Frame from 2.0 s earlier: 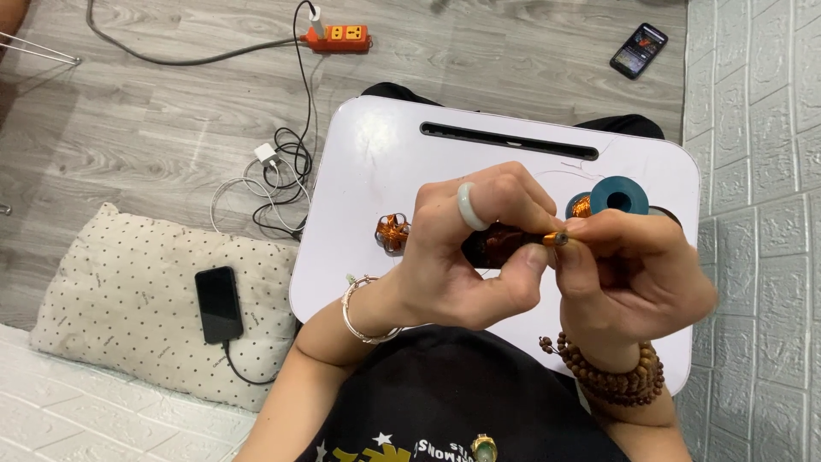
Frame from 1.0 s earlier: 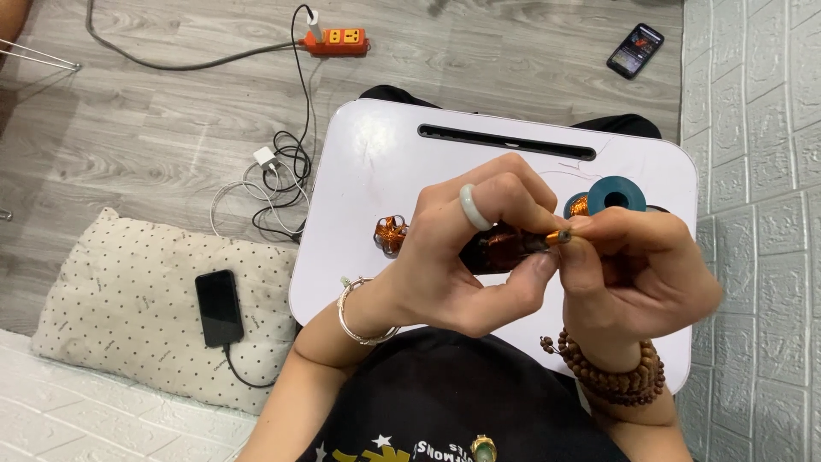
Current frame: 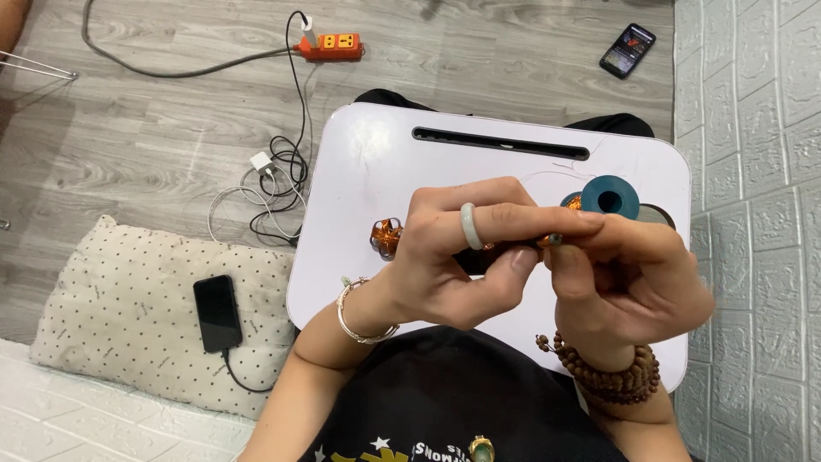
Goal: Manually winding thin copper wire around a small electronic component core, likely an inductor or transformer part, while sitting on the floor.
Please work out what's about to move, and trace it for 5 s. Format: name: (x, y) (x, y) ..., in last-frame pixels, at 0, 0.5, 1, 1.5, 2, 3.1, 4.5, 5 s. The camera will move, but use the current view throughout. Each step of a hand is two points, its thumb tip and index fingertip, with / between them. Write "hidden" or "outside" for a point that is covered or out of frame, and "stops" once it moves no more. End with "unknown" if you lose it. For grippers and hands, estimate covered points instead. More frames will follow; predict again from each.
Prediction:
copper-wound motor armature with metal shaft: (508, 250) (496, 254) (492, 260) (488, 264) (491, 263) (524, 236) (500, 226) (505, 234)
left hand: (526, 260)/(581, 227) (510, 268)/(568, 236) (508, 274)/(576, 242) (508, 281)/(573, 254) (516, 277)/(588, 234) (551, 248)/(547, 173) (503, 240)/(517, 237) (513, 248)/(528, 244)
right hand: (567, 245)/(582, 221) (563, 253)/(590, 245) (551, 264)/(585, 242) (554, 258)/(579, 242) (558, 249)/(591, 239) (574, 221)/(575, 198) (554, 224)/(574, 223) (560, 234)/(581, 231)

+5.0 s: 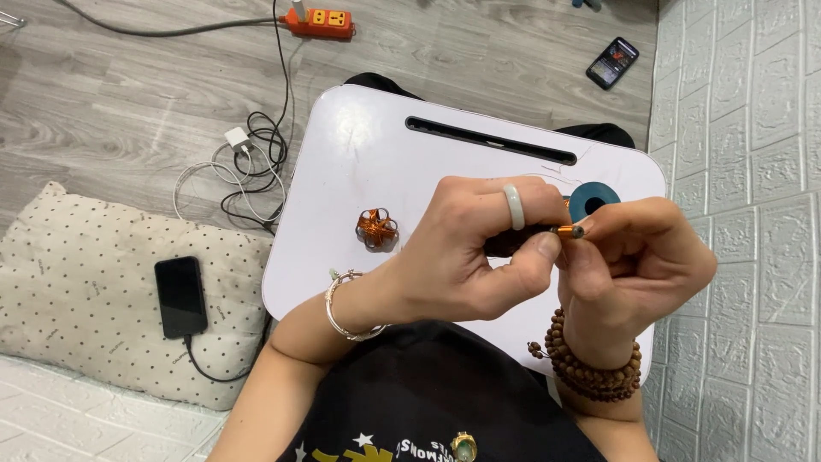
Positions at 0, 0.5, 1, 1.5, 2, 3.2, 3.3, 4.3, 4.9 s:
copper-wound motor armature with metal shaft: (526, 236) (526, 236) (521, 240) (528, 243) (524, 248) (525, 252) (527, 250) (514, 248) (515, 249)
left hand: (544, 251)/(559, 249) (538, 253)/(562, 246) (535, 254)/(556, 251) (544, 258)/(561, 251) (538, 266)/(556, 263) (545, 278)/(555, 247) (560, 283)/(554, 251) (536, 269)/(547, 262) (538, 267)/(551, 263)
right hand: (575, 239)/(597, 239) (578, 242)/(599, 238) (576, 240)/(598, 239) (580, 237)/(608, 239) (578, 246)/(596, 243) (564, 247)/(576, 229) (566, 244)/(578, 228) (562, 252)/(580, 238) (565, 250)/(586, 237)

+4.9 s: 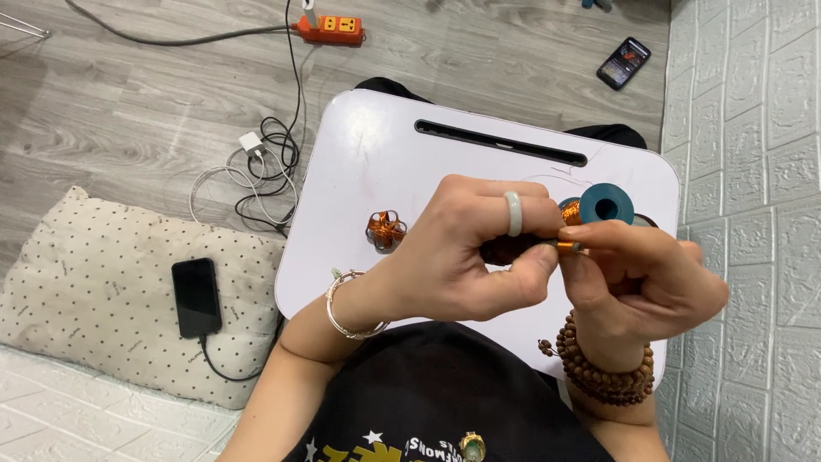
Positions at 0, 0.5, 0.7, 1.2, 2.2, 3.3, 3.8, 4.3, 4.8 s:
copper-wound motor armature with metal shaft: (518, 246) (519, 235) (519, 231) (520, 230) (525, 242) (517, 226) (531, 207) (518, 204) (497, 198)
left hand: (540, 263)/(552, 258) (541, 255)/(552, 249) (548, 251)/(554, 246) (544, 249)/(553, 224) (570, 268)/(572, 234) (545, 241)/(558, 234) (559, 219)/(564, 191) (545, 211)/(550, 189) (527, 204)/(524, 183)
right hand: (569, 248)/(590, 234) (563, 231)/(584, 216) (567, 226)/(587, 213) (574, 224)/(591, 217) (585, 233)/(601, 231) (576, 224)/(605, 230) (569, 208)/(586, 201) (544, 179)/(560, 176) (521, 213)/(513, 152)

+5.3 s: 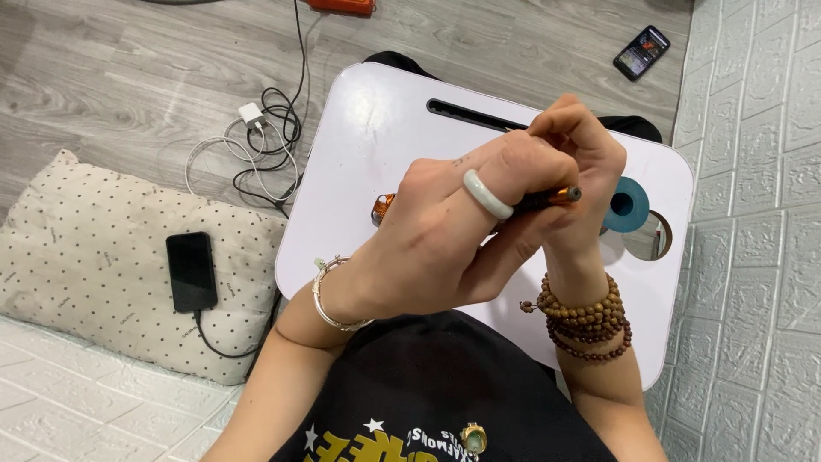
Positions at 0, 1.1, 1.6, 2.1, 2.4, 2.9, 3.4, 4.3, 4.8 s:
copper-wound motor armature with metal shaft: (532, 203) (515, 201) (504, 183) (427, 130) (395, 123) (389, 115) (360, 124) (342, 190) (412, 193)
thin copper wire strand: hidden hidden hidden hidden hidden hidden (503, 144) (469, 160) (467, 180)
left hand: (567, 211)/(570, 186) (551, 212)/(552, 184) (549, 192)/(543, 157) (490, 115)/(473, 95) (462, 93)/(446, 79) (456, 82)/(440, 67) (406, 101)/(403, 97) (349, 147)/(344, 146) (434, 191)/(431, 191)
right hand: (518, 178)/(533, 145) (510, 133)/(504, 135) (505, 134)/(496, 122) (496, 164)/(477, 146) (478, 177)/(452, 160) (460, 192)/(447, 175) (477, 193)/(474, 182) (469, 199)/(467, 187) (467, 209)/(464, 200)

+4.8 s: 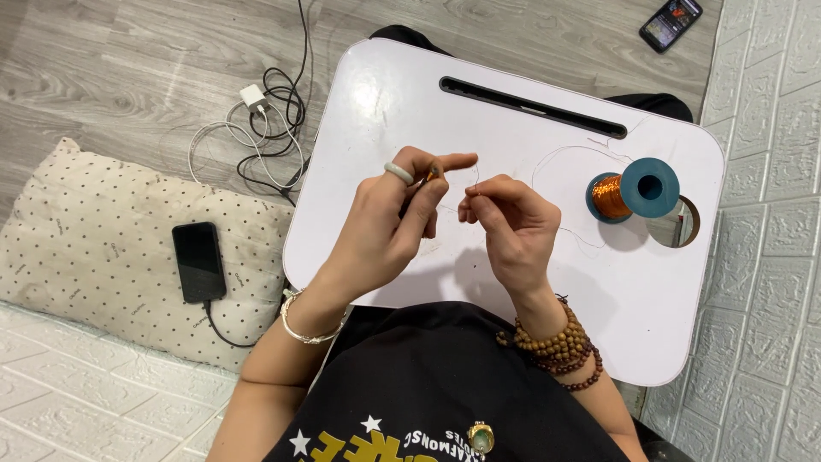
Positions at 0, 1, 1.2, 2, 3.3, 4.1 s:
copper-wound motor armature with metal shaft: (417, 190) (436, 209) (433, 206) (429, 201) (439, 207) (433, 203)
thin copper wire strand: (477, 173) (463, 247) (460, 249) (462, 260) (444, 268) (449, 259)
left hand: (441, 188)/(438, 188) (466, 206)/(470, 210) (459, 201)/(465, 208) (455, 192)/(461, 204) (461, 203)/(471, 208) (454, 200)/(462, 205)
right hand: (476, 202)/(472, 193) (487, 195)/(482, 195) (486, 195)/(478, 198) (479, 209)/(472, 199) (473, 249)/(468, 248) (463, 244)/(463, 242)

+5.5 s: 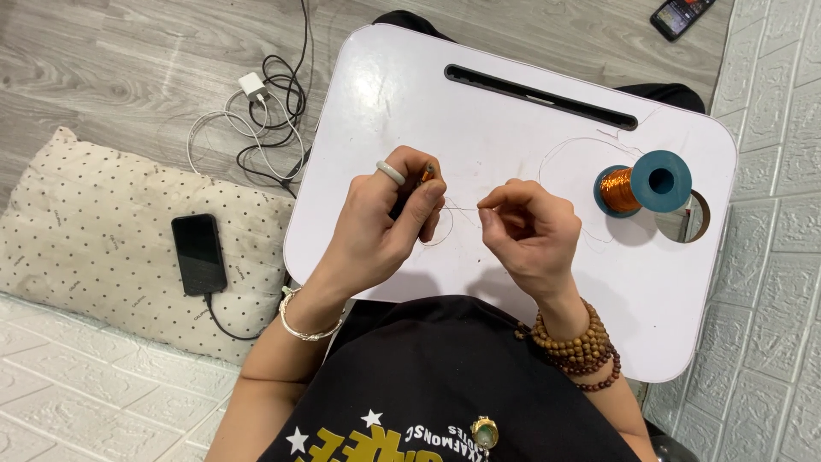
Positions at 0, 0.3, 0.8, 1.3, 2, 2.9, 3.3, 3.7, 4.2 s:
copper-wound motor armature with metal shaft: (409, 191) (410, 192) (420, 194) (427, 204) (399, 227) (373, 206) (379, 189) (328, 175) (313, 170)
thin copper wire strand: (460, 209) (463, 207) (463, 210) (464, 223) (470, 216) (493, 206) (508, 204) (496, 186) (431, 175)
left hand: (441, 182)/(444, 192) (441, 183)/(444, 194) (451, 188)/(451, 195) (459, 198)/(464, 202) (435, 222)/(437, 225) (408, 195)/(412, 206) (415, 176)/(416, 187) (360, 145)/(382, 165) (378, 127)/(360, 125)
right hand: (479, 207)/(483, 205) (483, 207)/(489, 205) (466, 217)/(477, 172) (473, 219)/(476, 229) (507, 194)/(502, 203) (547, 178)/(535, 176) (598, 174)/(585, 177) (578, 180)/(574, 182) (508, 187)/(518, 131)

